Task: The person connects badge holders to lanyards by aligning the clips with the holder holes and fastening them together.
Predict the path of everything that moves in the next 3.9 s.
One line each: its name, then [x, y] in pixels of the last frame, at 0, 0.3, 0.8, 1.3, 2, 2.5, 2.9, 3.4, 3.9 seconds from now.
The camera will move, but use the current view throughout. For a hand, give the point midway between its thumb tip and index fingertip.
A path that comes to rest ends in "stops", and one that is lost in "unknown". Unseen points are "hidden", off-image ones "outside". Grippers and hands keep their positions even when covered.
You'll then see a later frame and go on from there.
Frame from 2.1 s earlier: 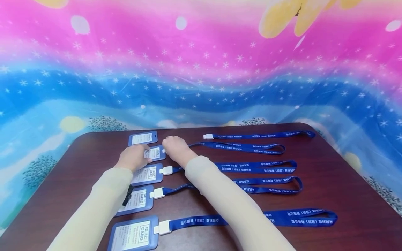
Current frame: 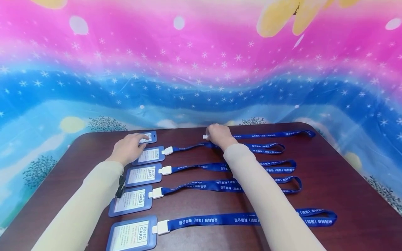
blue ID badge holder: [144, 137] [145, 138] [150, 139] [161, 138] stops
blue lanyard with white clip: [260, 135] [260, 136] [259, 135] [260, 136] [247, 136] [238, 136] [231, 136] [229, 136] [227, 136]
left hand: [147, 142] [146, 138] [148, 138] [161, 137] stops
right hand: [208, 137] [209, 137] [209, 137] [208, 137] [196, 138] [187, 137] [180, 137] [177, 136] [176, 136]

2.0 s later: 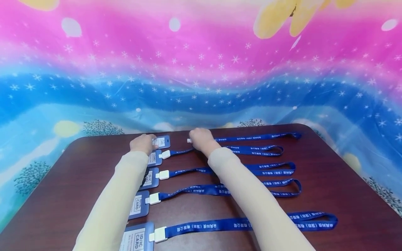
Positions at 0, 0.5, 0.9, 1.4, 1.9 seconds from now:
blue lanyard with white clip: [245, 138] [236, 138] [229, 139] [227, 138] [225, 138]
right hand: [194, 141] [185, 140] [178, 140] [174, 139] [173, 139]

